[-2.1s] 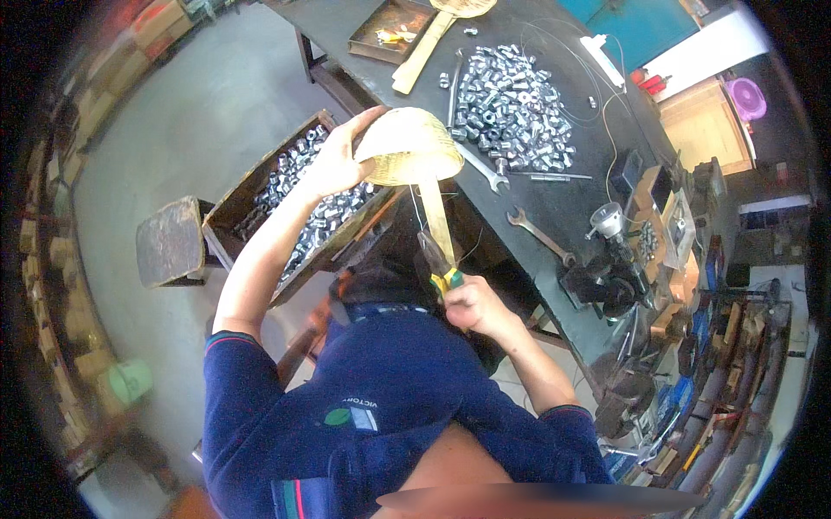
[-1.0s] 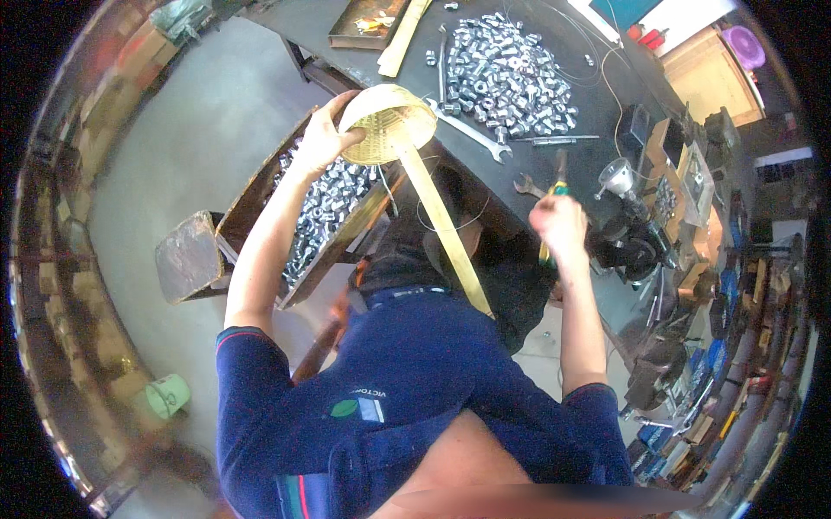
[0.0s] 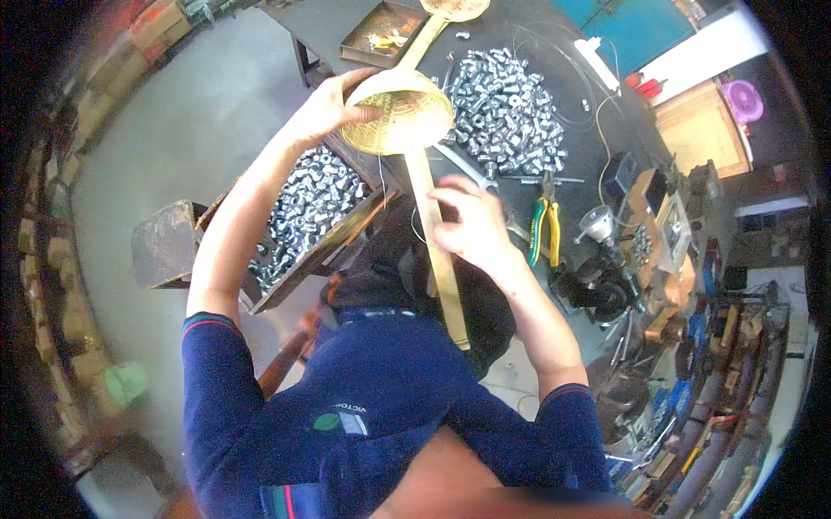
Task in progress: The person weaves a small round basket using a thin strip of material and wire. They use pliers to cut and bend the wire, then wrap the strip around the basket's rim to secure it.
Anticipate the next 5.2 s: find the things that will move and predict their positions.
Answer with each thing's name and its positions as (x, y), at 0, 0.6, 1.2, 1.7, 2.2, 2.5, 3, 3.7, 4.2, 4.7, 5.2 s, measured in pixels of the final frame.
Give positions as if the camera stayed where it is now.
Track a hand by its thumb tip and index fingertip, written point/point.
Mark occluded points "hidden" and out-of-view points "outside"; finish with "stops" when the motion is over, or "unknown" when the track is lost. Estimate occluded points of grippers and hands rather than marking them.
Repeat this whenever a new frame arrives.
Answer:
woven bamboo basket with long handle: (399, 113) (440, 66) (484, 47) (500, 66) (491, 27) outside (482, 135) (455, 175) (464, 169) (458, 170) (457, 173)
thin metal wire: (383, 182) hidden hidden hidden hidden hidden (322, 283) (319, 289) (317, 287) (305, 285) (305, 287)
left hand: (381, 111)/(379, 71) (447, 56)/(440, 17) (452, 84)/(458, 51) (474, 68)/(476, 56) (459, 33)/(462, 25) outside (448, 147)/(454, 142) (425, 179)/(439, 164) (431, 174)/(441, 163) (425, 172)/(437, 158) (424, 174)/(434, 160)
right hand: (442, 224)/(431, 196) (471, 101)/(475, 54) (508, 83)/(511, 43) (539, 140)/(522, 98) (558, 169)/(546, 133) (548, 175)/(536, 139) (494, 227)/(480, 201) (461, 228)/(462, 219) (453, 201)/(460, 199) (445, 180)/(451, 174) (447, 181)/(459, 167)

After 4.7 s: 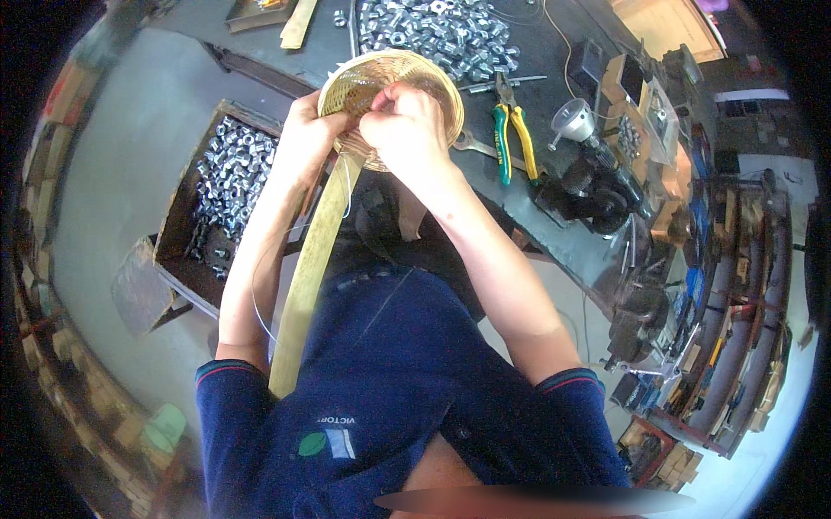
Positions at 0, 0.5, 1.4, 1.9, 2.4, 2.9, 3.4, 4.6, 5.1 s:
woven bamboo basket with long handle: (387, 101) (388, 105) (397, 107) (402, 106) (402, 106) (409, 110) (411, 110) (413, 110) (418, 113)
thin metal wire: (256, 288) (257, 290) (262, 288) (262, 289) (264, 290) (271, 295) stops
left hand: (348, 116)/(359, 96) (348, 118)/(358, 98) (352, 121)/(361, 99) (356, 122)/(367, 95) (356, 121)/(364, 94) (362, 125)/(370, 96) (363, 124)/(371, 96) (369, 123)/(376, 95) (375, 124)/(380, 93)
right hand: (372, 117)/(380, 108) (376, 118)/(387, 98) (380, 122)/(392, 99) (377, 125)/(393, 100) (378, 123)/(395, 97) (393, 125)/(402, 102) (389, 131)/(402, 103) (396, 125)/(406, 101) (405, 127)/(416, 101)

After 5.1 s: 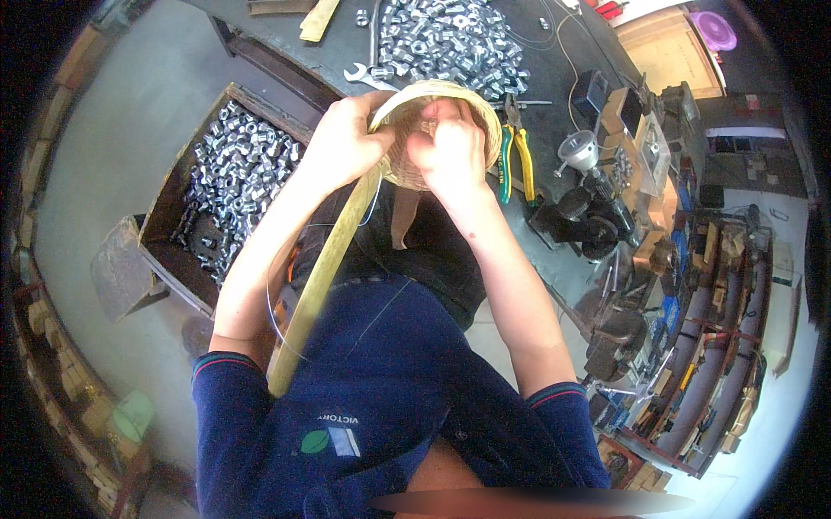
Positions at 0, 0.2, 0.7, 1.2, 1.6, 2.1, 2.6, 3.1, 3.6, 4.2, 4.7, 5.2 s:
woven bamboo basket with long handle: (432, 125) (439, 122) (447, 126) (466, 111) (462, 113) (458, 129) (454, 139) (448, 158) (428, 140) (405, 174) (427, 173) (429, 112)
thin metal wire: (269, 293) (268, 291) (269, 287) (297, 256) (290, 252) (301, 291) (292, 263) (290, 297) (437, 87) (417, 76) (462, 78) (475, 60)
left hand: (388, 130)/(397, 100) (393, 125)/(402, 93) (406, 133)/(414, 95) (455, 66)/(459, 78) (467, 64)/(463, 73) (463, 75)/(468, 78) (464, 86)/(467, 88) (472, 108)/(477, 117) (443, 76)/(444, 87) (437, 4)/(436, 15) (451, 49)/(449, 49) (388, 233)/(392, 207)
right hand: (416, 137)/(430, 112) (410, 131)/(426, 103) (413, 125)/(409, 117) (430, 111)/(430, 96) (418, 114)/(426, 99) (408, 125)/(422, 102) (461, 173)/(460, 125) (413, 149)/(431, 118) (448, 277)/(455, 224) (443, 228)/(444, 209) (453, 231)/(460, 203) (419, 180)/(442, 113)

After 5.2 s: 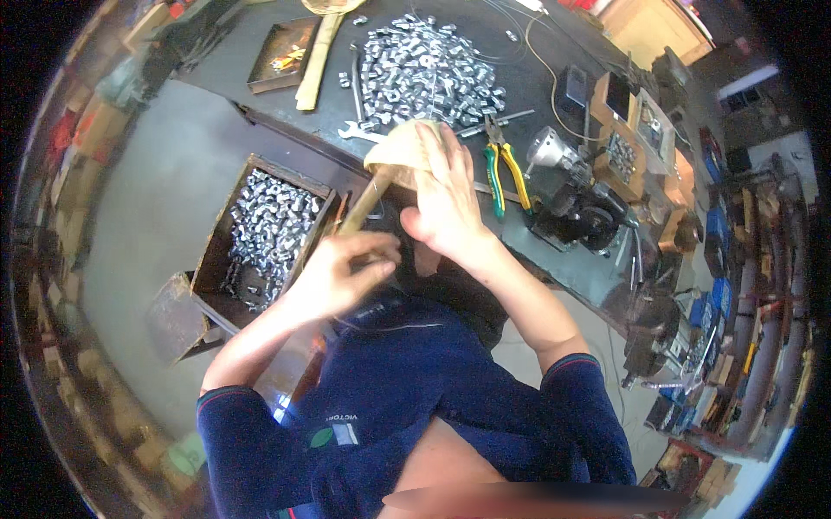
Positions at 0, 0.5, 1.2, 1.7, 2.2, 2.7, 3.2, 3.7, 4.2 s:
woven bamboo basket with long handle: (406, 152) (363, 173) (214, 103) (283, 147) (317, 164) (316, 167) (311, 164) (320, 170) (323, 173)
green and yellow pliers: (501, 160) (501, 160) (491, 154) (416, 249) (408, 239) (408, 246) (406, 254) (415, 245) (410, 245)
thin metal wire: (432, 97) (358, 53) (365, 101) (369, 132) (393, 151) (417, 172) (419, 170) (426, 183) (423, 185)
left hand: (384, 257)/(388, 235) (372, 175)/(372, 150) (227, 151)/(210, 73) (302, 191)/(289, 141) (343, 209)/(332, 173) (337, 217)/(324, 174) (332, 214)/(324, 180) (339, 221)/(334, 187) (337, 224)/(334, 190)
right hand: (412, 210)/(416, 149) (396, 257)/(383, 209) (482, 159)/(484, 156) (446, 245)/(416, 253) (459, 210)/(415, 233) (461, 214)/(420, 239) (419, 266)/(400, 263) (451, 240)/(426, 257) (459, 226)/(414, 250)

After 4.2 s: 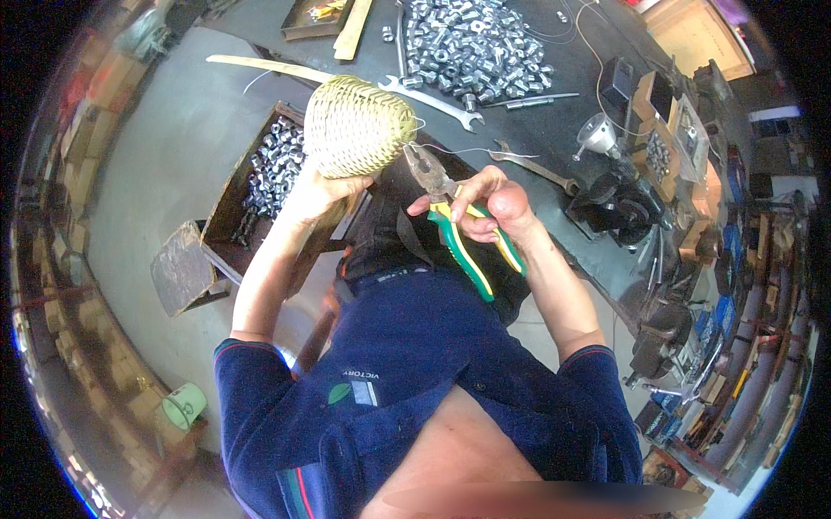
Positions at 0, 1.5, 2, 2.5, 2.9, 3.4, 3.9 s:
woven bamboo basket with long handle: (358, 126) (363, 102) (352, 95) (359, 105) (365, 113) (370, 123) (350, 122)
green and yellow pliers: (453, 211) (451, 229) (461, 224) (450, 209) (443, 216) (429, 228) (403, 216)
thin metal wire: (465, 151) hidden (446, 160) (432, 145) (421, 133) (423, 147) (401, 127)
left hand: (369, 181)/(368, 145) (371, 147)/(365, 117) (359, 149)/(356, 123) unknown
right hand: (507, 198)/(454, 217) (466, 261)/(432, 233) (510, 233)/(458, 236) (472, 239)/(430, 222) (478, 247)/(433, 234) (471, 264)/(428, 263) (413, 251)/(404, 253)

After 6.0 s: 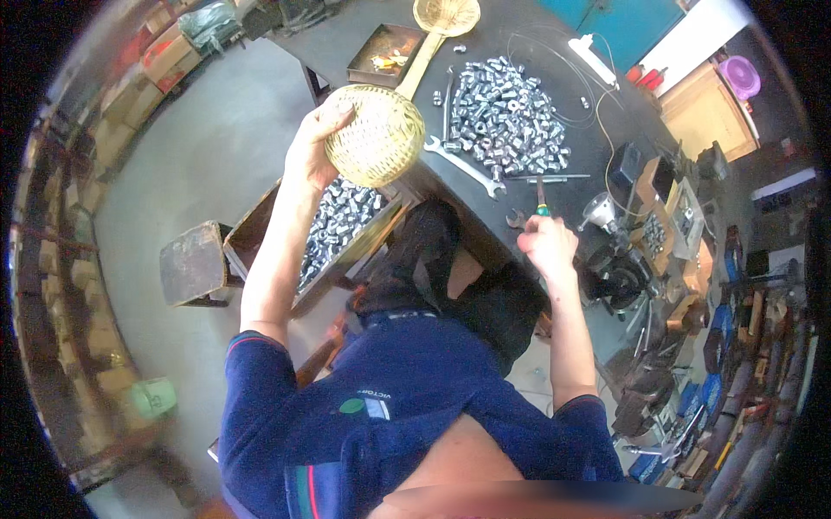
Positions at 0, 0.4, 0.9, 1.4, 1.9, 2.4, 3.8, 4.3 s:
woven bamboo basket with long handle: (373, 135) (395, 157) (379, 186) (392, 199) (398, 209) (400, 209) (419, 222) (435, 235)
green and yellow pliers: (541, 208) (538, 213) (530, 225) stops
thin metal wire: hidden hidden hidden (438, 231) (449, 238) (445, 235) (391, 142) (401, 149)
left hand: (345, 113)/(357, 95) (396, 124)/(410, 117) (386, 159)/(404, 145) (399, 188)/(409, 170) (408, 208)/(417, 181) (412, 208)/(420, 184) (442, 212)/(444, 199) (428, 215)/(438, 209)
right hand: (526, 240)/(528, 231) (472, 248)/(467, 208) (443, 219)/(407, 209) (493, 233)/(472, 236) (473, 254)/(461, 252) (469, 251)/(458, 253) (439, 226)/(449, 226) (458, 236)/(461, 236)

